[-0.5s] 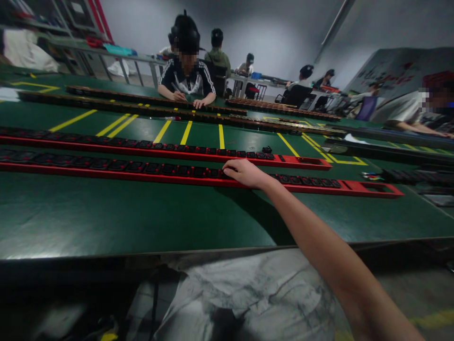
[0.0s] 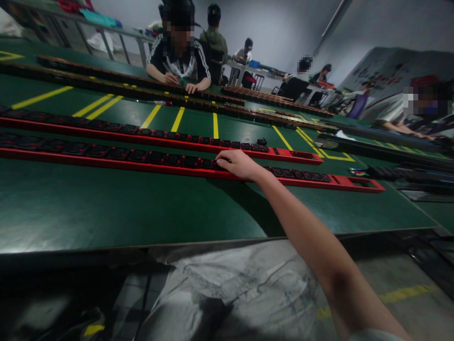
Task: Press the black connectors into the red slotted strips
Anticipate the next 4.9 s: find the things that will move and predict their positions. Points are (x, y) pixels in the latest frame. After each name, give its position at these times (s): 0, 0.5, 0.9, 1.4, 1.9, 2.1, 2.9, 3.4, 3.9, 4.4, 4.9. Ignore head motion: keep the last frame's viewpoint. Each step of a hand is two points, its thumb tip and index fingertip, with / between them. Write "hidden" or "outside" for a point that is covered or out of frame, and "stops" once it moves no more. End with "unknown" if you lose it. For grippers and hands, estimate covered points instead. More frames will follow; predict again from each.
right hand: (217, 161)/(215, 164) (215, 178)/(213, 163) (224, 182)/(223, 167) (225, 161)/(230, 169) (223, 163)/(228, 170) (224, 162)/(230, 169) (231, 162)/(229, 168) (234, 162)/(228, 168) (223, 167)/(218, 165) (222, 169)/(218, 165) (220, 171)/(215, 163)

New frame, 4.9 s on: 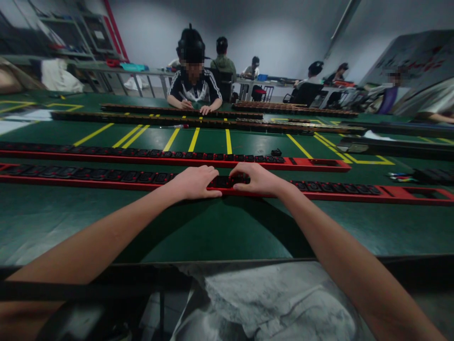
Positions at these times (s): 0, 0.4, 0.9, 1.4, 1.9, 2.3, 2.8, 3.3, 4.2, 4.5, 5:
left hand: (222, 194)/(215, 180) (222, 194)/(215, 180) (222, 194)/(214, 180) (221, 193)/(214, 180) (222, 194)/(215, 181) (222, 194)/(215, 181) (222, 194)/(215, 181) (222, 194)/(215, 181) (222, 185)/(216, 180) stops

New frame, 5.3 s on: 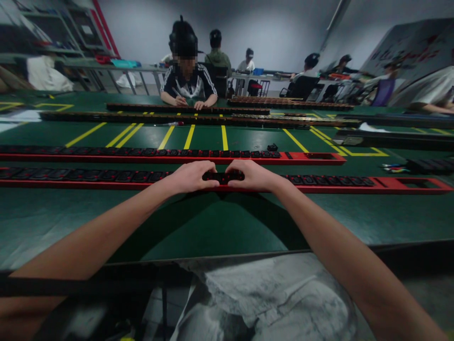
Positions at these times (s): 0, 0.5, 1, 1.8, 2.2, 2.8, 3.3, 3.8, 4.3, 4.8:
red slotted strip with black connectors: (225, 182) (225, 182) (225, 182) (225, 182) (225, 183) (227, 183) (227, 182) (237, 185) stops
left hand: (219, 183)/(215, 175) (220, 183)/(217, 175) (222, 183)/(216, 174) (221, 183)/(216, 176) (219, 181)/(215, 176) (217, 182)/(213, 177) (207, 183)/(204, 176) (220, 184)/(217, 176) stops
right hand: (228, 184)/(225, 176) (229, 184)/(225, 176) (228, 184)/(225, 176) (227, 183)/(224, 175) (225, 182)/(222, 173) (225, 183)/(225, 176) (223, 193)/(225, 177) (237, 192)/(240, 180) (223, 184)/(221, 177) (223, 194)/(223, 179)

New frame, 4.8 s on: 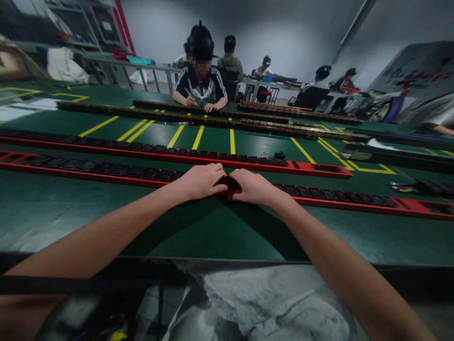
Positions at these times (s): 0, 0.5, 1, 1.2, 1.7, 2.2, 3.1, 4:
red slotted strip with black connectors: (244, 191) (247, 191) (247, 192) (249, 191) (252, 191) (254, 192) (258, 193) (259, 192)
left hand: (226, 188)/(222, 181) (226, 189)/(222, 181) (225, 188)/(220, 181) (223, 188)/(221, 181) (222, 188)/(222, 180) (210, 187)/(212, 179) (207, 185)/(207, 183) (208, 179)/(206, 182)
right hand: (228, 197)/(229, 183) (242, 200)/(244, 185) (233, 198)/(231, 184) (232, 194)/(230, 183) (228, 190)/(226, 182) (226, 189)/(225, 180) (209, 187)/(212, 179) (207, 196)/(215, 182)

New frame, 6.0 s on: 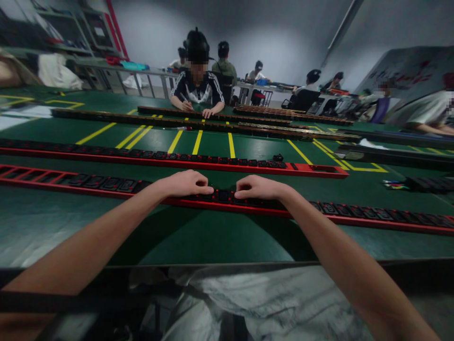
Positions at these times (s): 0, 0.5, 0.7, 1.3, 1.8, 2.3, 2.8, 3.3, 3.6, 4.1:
right hand: (235, 196)/(242, 198) (223, 193)/(238, 195) (214, 194)/(229, 194) (215, 190)/(229, 194) stops

